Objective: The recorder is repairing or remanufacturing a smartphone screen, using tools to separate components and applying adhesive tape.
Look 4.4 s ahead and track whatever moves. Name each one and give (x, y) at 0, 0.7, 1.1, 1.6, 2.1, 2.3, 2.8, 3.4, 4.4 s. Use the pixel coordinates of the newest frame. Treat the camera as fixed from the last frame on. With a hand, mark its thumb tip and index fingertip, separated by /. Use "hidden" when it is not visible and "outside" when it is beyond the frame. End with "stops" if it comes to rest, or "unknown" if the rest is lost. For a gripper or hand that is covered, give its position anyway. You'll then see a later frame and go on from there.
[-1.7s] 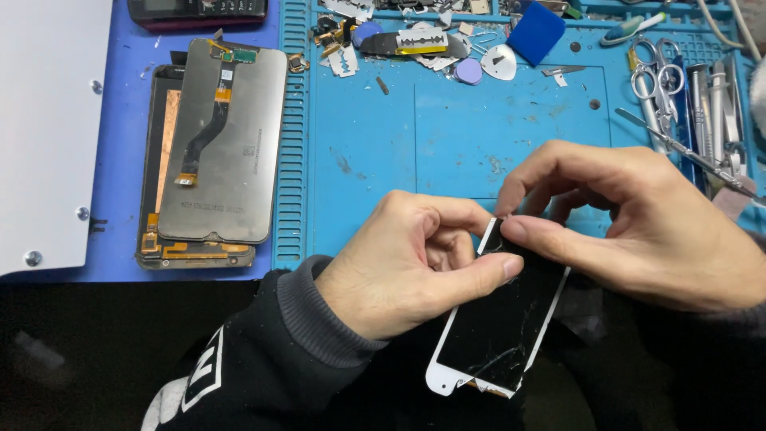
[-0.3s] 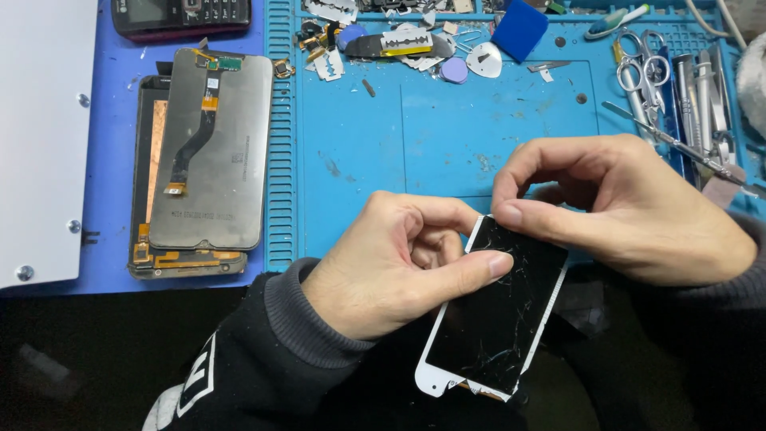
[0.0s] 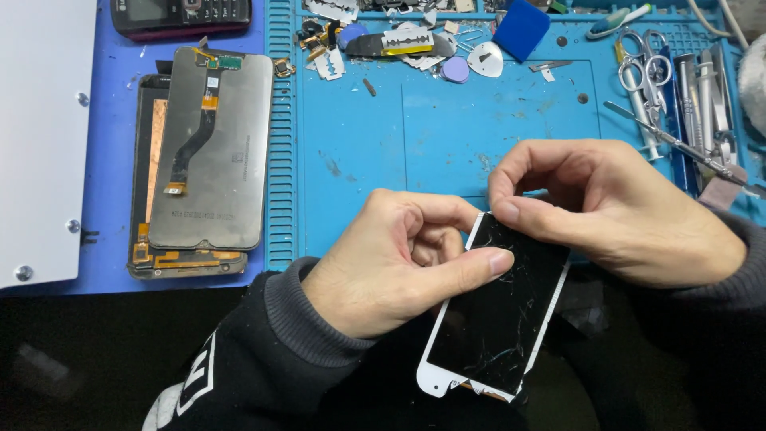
cracked white-framed phone screen: (496, 308) (493, 277) (492, 277) (492, 274) (482, 248) (483, 248) (479, 251) (473, 219) (494, 193)
left hand: (497, 263)/(493, 255) (483, 238)/(477, 230) (481, 239)/(479, 228) (475, 228)/(469, 220) (460, 212)/(442, 200) (466, 220)/(461, 206) (476, 233)/(489, 228) (455, 205)/(464, 196) (477, 229)/(465, 249)
right hand: (506, 216)/(500, 224) (541, 214)/(538, 207) (536, 210)/(520, 202) (539, 201)/(538, 184) (541, 228)/(529, 232) (535, 230)/(531, 233) (522, 216)/(523, 188) (530, 223)/(529, 215) (579, 169)/(566, 126)

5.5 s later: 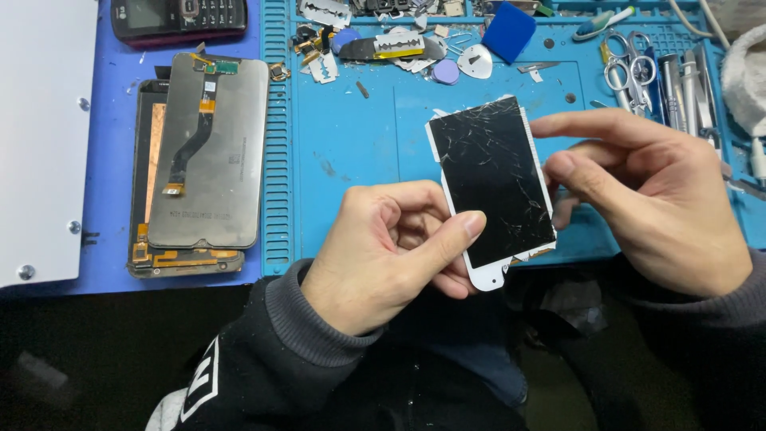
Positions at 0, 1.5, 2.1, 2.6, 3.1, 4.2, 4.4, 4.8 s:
cracked white-framed phone screen: (492, 189) (400, 337) (384, 354) (386, 327) (450, 170) (493, 169) (501, 165) (492, 154)
white cleaning cloth: (747, 84) (747, 84) (370, 137) (539, 109) outside outside stops
left hand: (475, 228)/(468, 244) (418, 347)/(415, 348) (411, 366)/(403, 370) (409, 341)/(403, 348) (412, 229)/(412, 215) (423, 139)/(420, 59) (451, 163)/(441, 84) (442, 198)/(335, 81)

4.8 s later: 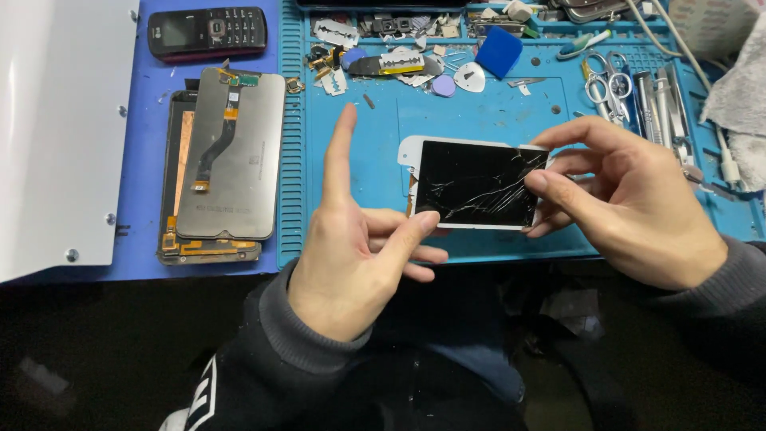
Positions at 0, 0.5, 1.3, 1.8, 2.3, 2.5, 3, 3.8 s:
cracked white-framed phone screen: (476, 183) (473, 189) (554, 188) (636, 160) stops
roll of clear packing tape: (715, 26) (715, 26) (715, 26) (715, 26) (715, 26) (715, 26) outside (525, 232)
left hand: (429, 222)/(334, 115) (381, 292)/(402, 219) (482, 280)/(496, 233) unknown
right hand: (538, 187)/(533, 152) (528, 179)/(520, 160) (596, 229)/(594, 200) outside outside outside outside (599, 293)/(605, 254)

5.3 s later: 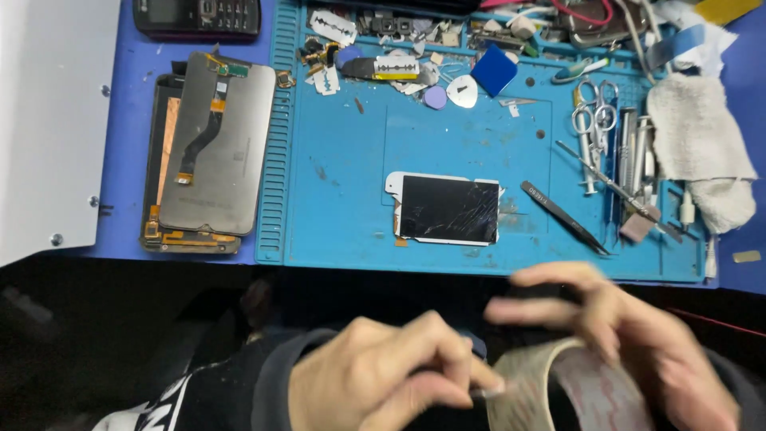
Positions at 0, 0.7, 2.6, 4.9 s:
roll of clear packing tape: (567, 389) (575, 282) (591, 250) (614, 239)
left hand: (461, 395)/(453, 381) (464, 279)/(445, 196) (384, 213)/(343, 133) (383, 201)/(344, 163)
right hand: (645, 379)/(576, 359) (560, 337)/(614, 190) (606, 233)/(559, 236) (626, 253)/(592, 241)

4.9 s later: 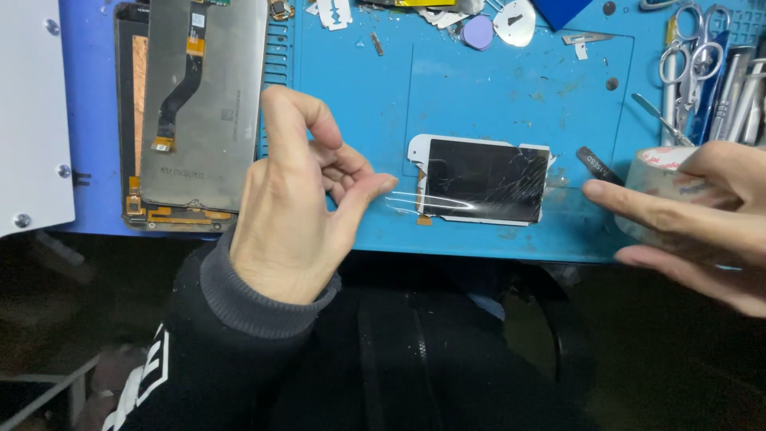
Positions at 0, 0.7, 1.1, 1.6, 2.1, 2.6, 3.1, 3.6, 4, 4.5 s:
roll of clear packing tape: (673, 201) (668, 202) (670, 200) (668, 196) (664, 195) stops
left hand: (382, 177)/(324, 136) (388, 171)/(348, 124) (390, 172)/(351, 126) (389, 174)/(354, 125) (388, 173)/(357, 125) (385, 173)/(358, 122) (379, 177)/(365, 83) (531, 309)/(514, 173) (479, 294)/(431, 160) (553, 300)/(522, 158)
right hand: (687, 223)/(646, 207) (675, 203)/(604, 212) (618, 225)/(559, 184) (613, 231)/(559, 184) (606, 235)/(559, 185) (605, 234)/(562, 181) (602, 235)/(563, 182) (599, 232)/(555, 177) (601, 230)/(563, 175) (608, 232)/(566, 179)

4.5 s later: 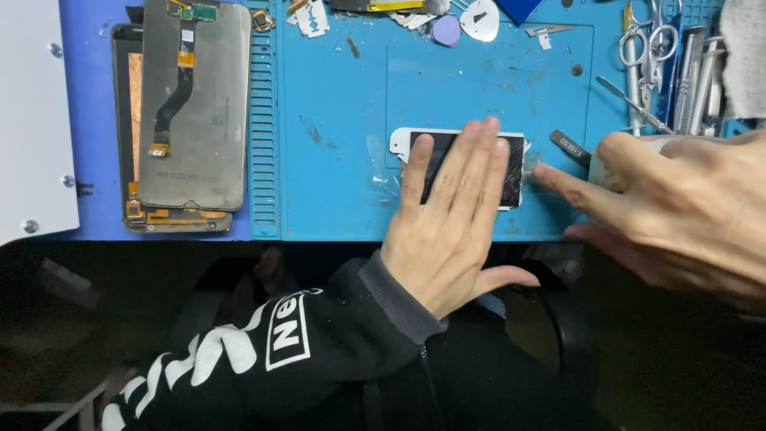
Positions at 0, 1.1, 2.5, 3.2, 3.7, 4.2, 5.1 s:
roll of clear packing tape: (634, 174) (647, 172) (744, 161) (744, 163) (753, 168) outside (764, 179)
long thin metal scalpel: (637, 108) (637, 108) (637, 108) (721, 99) outside outside outside
black tweezers: (572, 148) (572, 148) hidden hidden hidden hidden (714, 113)
left hand: (543, 281)/(502, 143) (569, 294)/(512, 150) (646, 217)/(708, 106) (641, 199)/(716, 106) (637, 200)/(736, 105) (641, 209)/(745, 115) (647, 211)/(750, 116)
right hand: (591, 213)/(548, 165) (597, 213)/(555, 158) outside (732, 153)/(744, 116) outside outside/(765, 143) (727, 205)/(760, 205)

